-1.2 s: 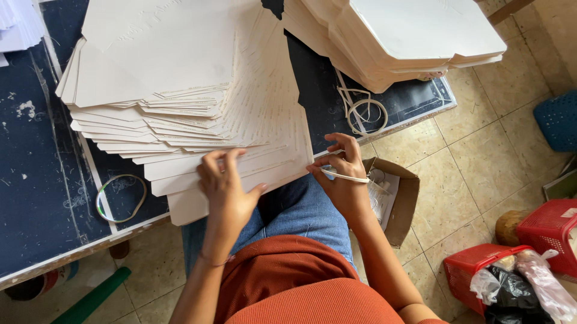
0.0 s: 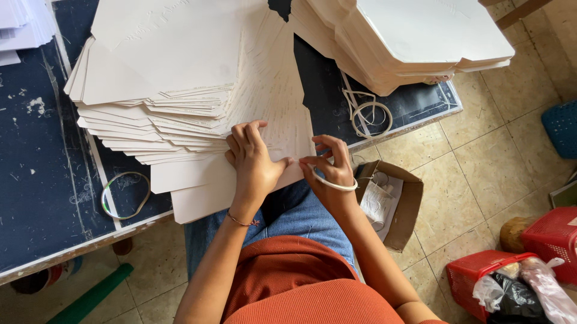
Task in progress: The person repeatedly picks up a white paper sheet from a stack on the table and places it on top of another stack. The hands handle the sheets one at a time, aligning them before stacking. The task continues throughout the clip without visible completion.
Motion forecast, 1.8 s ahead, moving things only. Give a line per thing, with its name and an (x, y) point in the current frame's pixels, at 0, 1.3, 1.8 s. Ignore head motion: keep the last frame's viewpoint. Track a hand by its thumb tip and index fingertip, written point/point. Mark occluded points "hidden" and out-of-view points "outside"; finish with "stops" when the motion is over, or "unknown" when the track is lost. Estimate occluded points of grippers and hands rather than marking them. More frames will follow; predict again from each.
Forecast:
white die-cut paper sheet: (225, 176) (251, 180) (243, 179)
left hand: (290, 164)/(263, 126) (250, 193)/(238, 174) (248, 198)/(236, 172)
right hand: (302, 160)/(304, 161) (275, 197)/(279, 194) (259, 195)/(264, 193)

